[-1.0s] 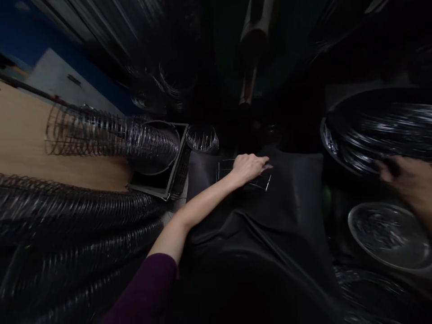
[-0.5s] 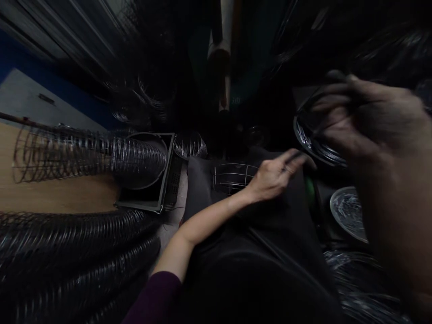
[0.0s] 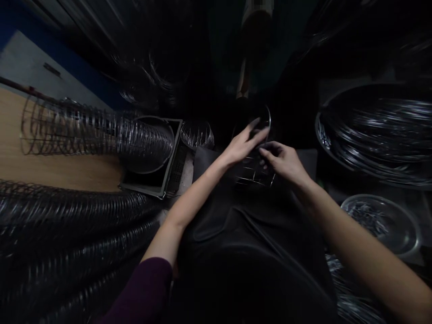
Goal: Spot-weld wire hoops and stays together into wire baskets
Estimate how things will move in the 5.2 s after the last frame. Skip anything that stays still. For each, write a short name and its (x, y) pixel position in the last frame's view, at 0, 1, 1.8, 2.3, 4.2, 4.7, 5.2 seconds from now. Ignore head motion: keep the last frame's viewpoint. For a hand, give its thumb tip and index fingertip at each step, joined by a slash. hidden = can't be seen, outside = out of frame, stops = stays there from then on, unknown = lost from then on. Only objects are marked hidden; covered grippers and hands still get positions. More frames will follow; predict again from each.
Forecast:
round wire basket: (255, 171) (241, 124) (235, 112) (241, 111) (240, 117) stops
curved wire hoop: (268, 124) (256, 86) (254, 87) (253, 87) hidden hidden hidden
left hand: (270, 138)/(266, 126) (240, 134)/(225, 100) (236, 117)/(217, 82) (237, 112)/(219, 77) (255, 175)/(258, 166) (336, 190)/(339, 167) (341, 82)/(354, 91)
right hand: (253, 148)/(259, 149) (243, 87)/(252, 89) (236, 72)/(247, 74) (235, 70)/(247, 71) unknown

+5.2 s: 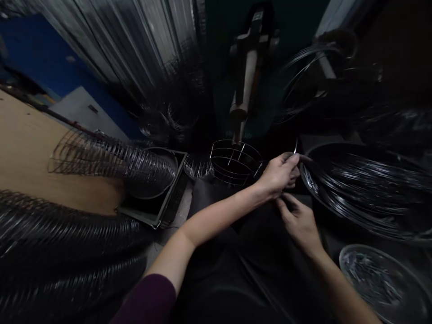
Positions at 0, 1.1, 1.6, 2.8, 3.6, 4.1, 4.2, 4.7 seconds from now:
round wire basket: (236, 164) (234, 164) (231, 162) (233, 190) (230, 203) (240, 212) (241, 213) (236, 211)
curved wire hoop: hidden hidden hidden (245, 152) (254, 170) (250, 167) (251, 169) (247, 171)
curved wire hoop: (296, 151) (243, 138) (242, 139) (254, 158) (257, 172) (259, 173) (260, 175) (254, 173)
left hand: (300, 151)/(312, 157) (223, 165)/(221, 148) (223, 162)/(219, 145) (219, 193)/(225, 176) (256, 181)/(267, 183) (255, 171)/(257, 181) (257, 176)/(257, 180) (256, 184)/(254, 175)
right hand: (273, 199)/(271, 199) (240, 130)/(240, 134) (233, 127)/(237, 131) (251, 136)/(252, 143) (249, 159)/(242, 153) (253, 159)/(247, 148) (253, 160)/(249, 147) (228, 218)/(231, 219)

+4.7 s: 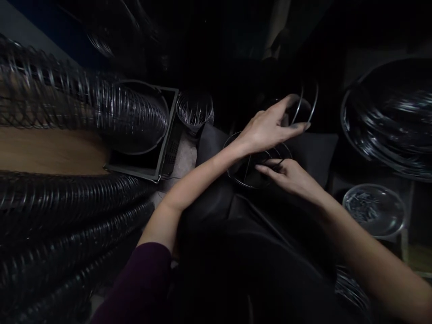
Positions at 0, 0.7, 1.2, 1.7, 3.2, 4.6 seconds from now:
round wire basket: (257, 162) (258, 159) (273, 110) (270, 80) (269, 79) (235, 92)
curved wire hoop: (300, 99) (297, 93) (336, 2) outside outside (307, 31)
curved wire hoop: (315, 102) (304, 96) outside outside (311, 15) (312, 46)
left hand: (319, 120)/(309, 106) (238, 174)/(251, 153) (261, 118)/(268, 73) (261, 85)/(261, 50) (244, 83)/(247, 51) (222, 91)/(215, 21)
right hand: (253, 172)/(250, 171) (261, 144)/(268, 145) (298, 38)/(309, 41) outside/(314, 5) outside (323, 9)/(325, 33)

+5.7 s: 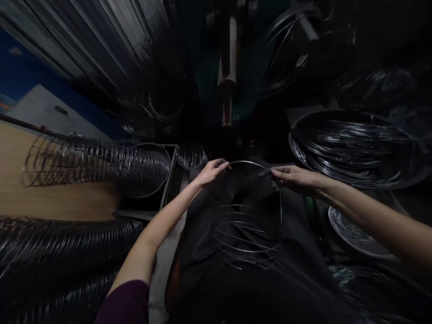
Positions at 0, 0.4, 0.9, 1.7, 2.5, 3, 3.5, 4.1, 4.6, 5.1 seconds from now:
round wire basket: (243, 236) (246, 236) (248, 233) (241, 207) (245, 204) (248, 199) (239, 199) (243, 216) (225, 195) (228, 168)
curved wire hoop: (247, 161) (245, 161) (240, 159) (227, 124) (229, 123) (230, 120) (226, 122) (231, 134) (249, 124) (267, 133)
curved wire hoop: (248, 162) (246, 163) (242, 159) (229, 125) (231, 124) (233, 122) (227, 123) (232, 135) (251, 127) (265, 148)
left hand: (232, 163)/(231, 169) (234, 159)/(232, 168) (230, 163)/(235, 158) (216, 130)/(219, 126) (215, 128)/(220, 127) (218, 127)/(218, 131) (214, 127)/(215, 132) (208, 142)/(211, 144) (198, 182)/(202, 187) (204, 154)/(208, 156)
right hand: (270, 170)/(262, 176) (266, 170)/(263, 168) (258, 168)/(246, 158) (249, 132)/(236, 123) (246, 129)/(240, 121) (245, 124)/(243, 120) (241, 124)/(241, 126) (256, 142)/(254, 148) (292, 156)/(285, 143) (347, 215)/(340, 212)

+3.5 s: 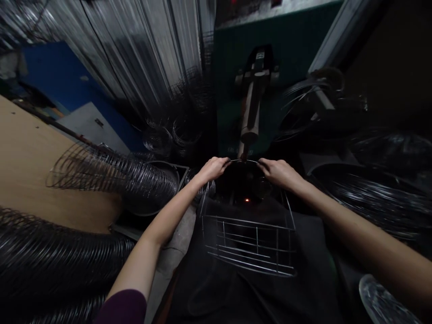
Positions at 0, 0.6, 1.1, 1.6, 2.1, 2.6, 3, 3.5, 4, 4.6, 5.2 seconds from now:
round wire basket: (248, 245) (253, 269) (234, 238) (240, 206) (225, 189) (213, 182) (213, 180) (212, 180) (213, 178) (211, 191) (225, 210)
curved wire hoop: (243, 160) (247, 173) (267, 168) (284, 179) (265, 172) (248, 166) (248, 165) (244, 160) (244, 157) (236, 178) (256, 172)
curved wire hoop: (244, 161) (248, 174) (268, 171) (281, 193) (267, 179) (250, 173) (249, 172) (246, 168) (246, 162) (237, 182) (259, 175)
short wire stay: hidden hidden hidden hidden (291, 203) (249, 171) (249, 168) (245, 164) (241, 160) hidden hidden
left hand: (231, 163)/(230, 166) (224, 177)/(226, 179) (207, 215)/(210, 221) (217, 186)/(221, 189) (211, 179)/(216, 184) (199, 177)/(205, 181) (200, 174)/(205, 178) (199, 170)/(205, 174) (198, 167)/(203, 173) (202, 181)/(208, 185) (203, 189)/(213, 195)
right hand: (258, 165)/(257, 166) (272, 186)/(269, 190) (313, 212)/(304, 195) (384, 298)/(372, 290) (293, 202)/(292, 204) (248, 170)/(253, 174) (248, 170)/(251, 170) (246, 166)/(249, 167) (255, 175)/(258, 177) (230, 184)/(230, 179) (246, 228)/(243, 225)

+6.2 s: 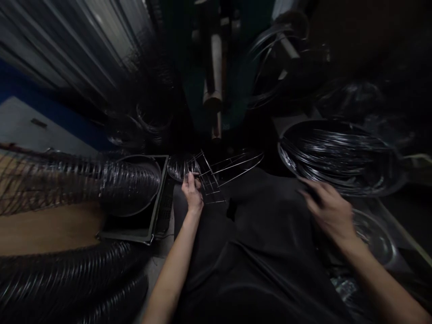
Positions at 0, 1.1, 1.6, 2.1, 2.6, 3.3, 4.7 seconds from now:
round wire basket: (205, 178) (197, 178) (190, 174) (187, 169) (189, 168) stops
curved wire hoop: (246, 155) (233, 157) (224, 149) (219, 145) (219, 143) (218, 140) (219, 135)
curved wire hoop: (248, 167) (235, 165) (227, 158) (223, 154) (222, 151) (221, 147) (221, 141)
short wire stay: hidden hidden (287, 183) (224, 149) (218, 146) (217, 142) hidden
left hand: (190, 173)/(196, 176) (182, 172)/(189, 175) (174, 171)/(182, 173) (172, 168)/(179, 170) (173, 164)/(181, 168) (172, 160)/(181, 165) (173, 158)/(180, 161)
right hand: (300, 194)/(296, 182) (333, 236)/(352, 242) (289, 183)/(291, 182) (224, 148)/(228, 153) (217, 148)/(224, 149) (215, 143)/(223, 146) unknown

